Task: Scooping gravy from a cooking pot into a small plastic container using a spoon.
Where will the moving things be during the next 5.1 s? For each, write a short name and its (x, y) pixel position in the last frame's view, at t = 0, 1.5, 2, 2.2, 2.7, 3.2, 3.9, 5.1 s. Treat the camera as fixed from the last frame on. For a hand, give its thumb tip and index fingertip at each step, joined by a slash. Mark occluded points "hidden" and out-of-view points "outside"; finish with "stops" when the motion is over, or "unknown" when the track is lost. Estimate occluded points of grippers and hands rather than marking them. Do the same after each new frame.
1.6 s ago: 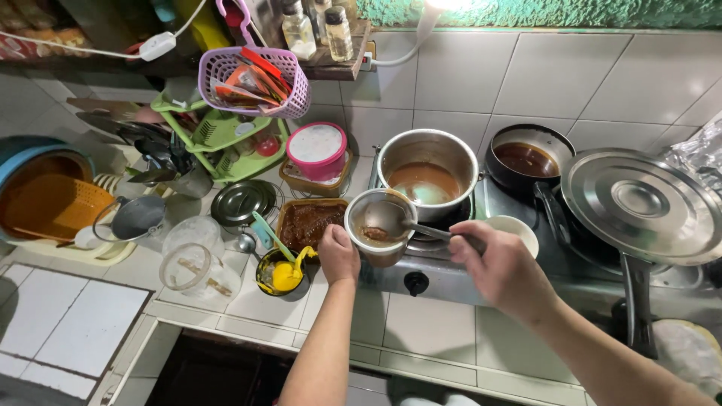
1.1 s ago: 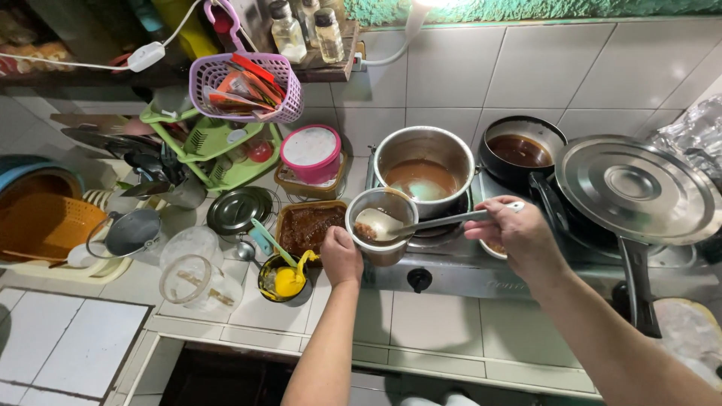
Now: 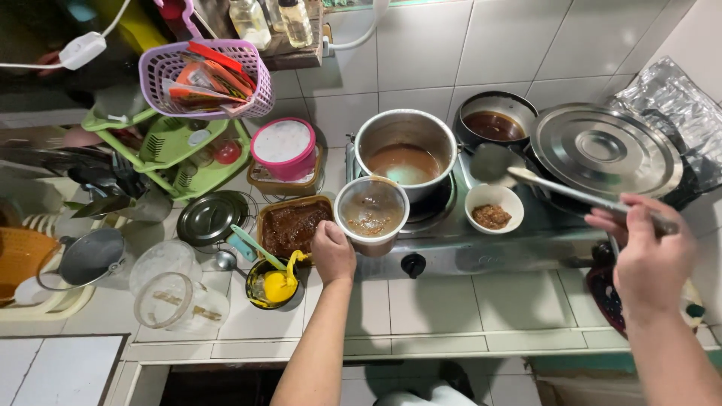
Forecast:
long-handled metal serving spoon: (558, 188) (446, 142) (440, 138) (430, 155) (444, 152) (446, 149) (451, 143) (443, 139)
right hand: (638, 208)/(627, 199) (504, 124)/(468, 141) (464, 128)/(458, 128) (457, 138)/(451, 138) (490, 121)/(482, 129) (506, 124)/(490, 123) (509, 113)/(498, 114) (491, 105)/(481, 112)

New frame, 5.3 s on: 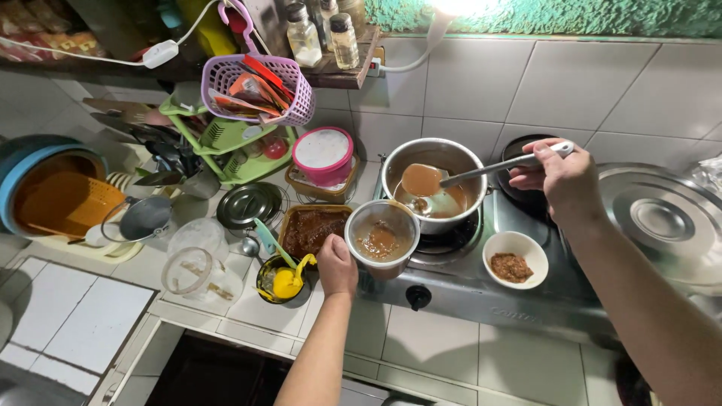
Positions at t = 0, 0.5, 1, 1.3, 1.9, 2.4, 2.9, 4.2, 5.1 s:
long-handled metal serving spoon: (479, 171) (444, 205) (469, 187) (477, 165) (460, 189) (481, 173) (457, 198) (477, 173) (481, 179)
right hand: (543, 146)/(529, 148) (497, 210)/(485, 198) (537, 163)/(524, 168) (515, 151)/(511, 153) (494, 167)/(486, 170) (542, 149)/(528, 151) (515, 196)/(503, 186) (492, 168)/(489, 165) (536, 159)/(525, 162)

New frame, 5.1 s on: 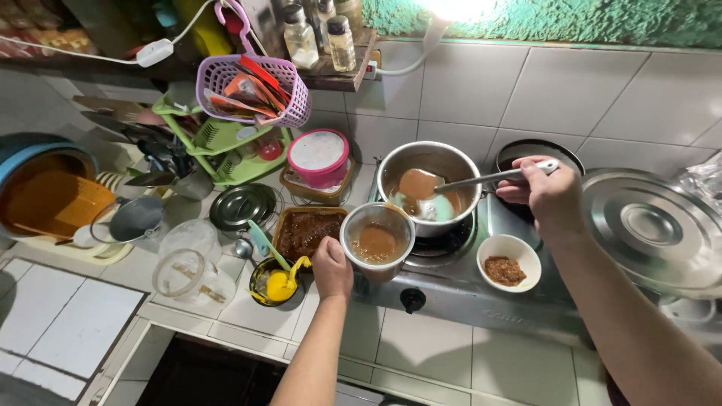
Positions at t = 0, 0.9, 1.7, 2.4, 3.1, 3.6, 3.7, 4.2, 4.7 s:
long-handled metal serving spoon: (474, 180) (470, 182) (454, 192) (472, 182) (455, 208) (475, 171) (468, 169) (456, 197) (478, 176)
right hand: (527, 161)/(517, 164) (536, 166)/(519, 167) (489, 168)/(481, 171) (537, 162)/(523, 160) (516, 201)/(498, 195) (505, 164)/(500, 162) (494, 164)/(489, 162) (498, 168)/(488, 173) (542, 154)/(528, 152)

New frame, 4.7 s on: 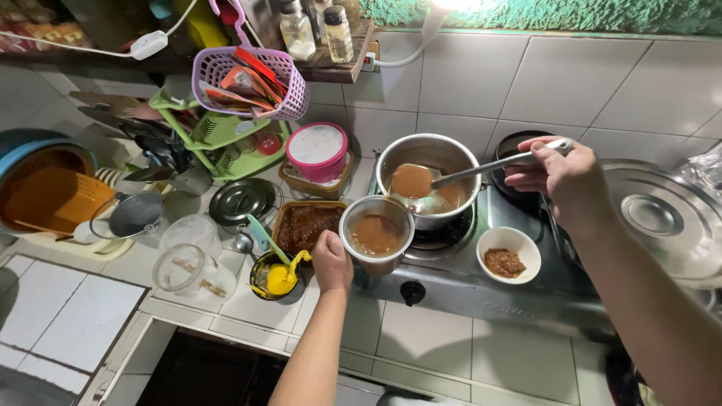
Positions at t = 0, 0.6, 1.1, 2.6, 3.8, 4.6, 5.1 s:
long-handled metal serving spoon: (476, 170) (426, 204) (419, 242) (418, 248) (412, 251) (427, 235) (423, 236)
right hand: (540, 148)/(526, 146) (482, 237)/(466, 222) (481, 283)/(452, 268) (482, 298)/(456, 278) (475, 315)/(447, 294) (489, 270)/(466, 255) (491, 281)/(462, 263)

